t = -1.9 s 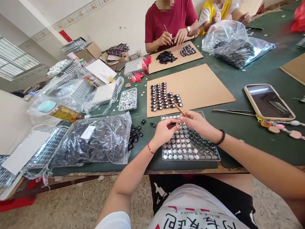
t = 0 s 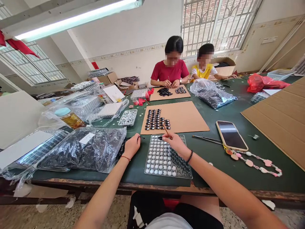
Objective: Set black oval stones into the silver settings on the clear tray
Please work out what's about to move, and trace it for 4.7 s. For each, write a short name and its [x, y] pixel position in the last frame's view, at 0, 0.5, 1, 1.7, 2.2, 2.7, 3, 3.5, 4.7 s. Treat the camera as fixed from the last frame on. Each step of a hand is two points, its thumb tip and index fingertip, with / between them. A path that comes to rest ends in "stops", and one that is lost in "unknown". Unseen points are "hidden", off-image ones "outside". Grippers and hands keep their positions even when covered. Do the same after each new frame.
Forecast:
thin wooden picker stick: [167, 130] [168, 131] [167, 133] [166, 135] [171, 127] [168, 113] [166, 114] [179, 124] [166, 138]
black oval piece: [160, 137] [162, 137] [161, 138] [160, 141] [166, 134] [166, 118] stops
handful of black oval pieces: [140, 138] [130, 135] [128, 141] [128, 141] [136, 127] [138, 131] [140, 131] [147, 134] [156, 138]
left hand: [140, 138]/[140, 139] [131, 131]/[129, 133] [129, 136]/[128, 140] [130, 138]/[128, 139] [138, 123]/[139, 121] [143, 126]/[144, 125] [145, 127]/[147, 126] [151, 128]/[154, 128] [163, 139]/[163, 141]
right hand: [163, 138]/[163, 138] [164, 137]/[165, 138] [163, 138]/[163, 139] [163, 141]/[163, 141] [168, 134]/[169, 134] [168, 118]/[168, 118] [167, 117]/[168, 119] [173, 125]/[172, 130] [165, 138]/[165, 139]

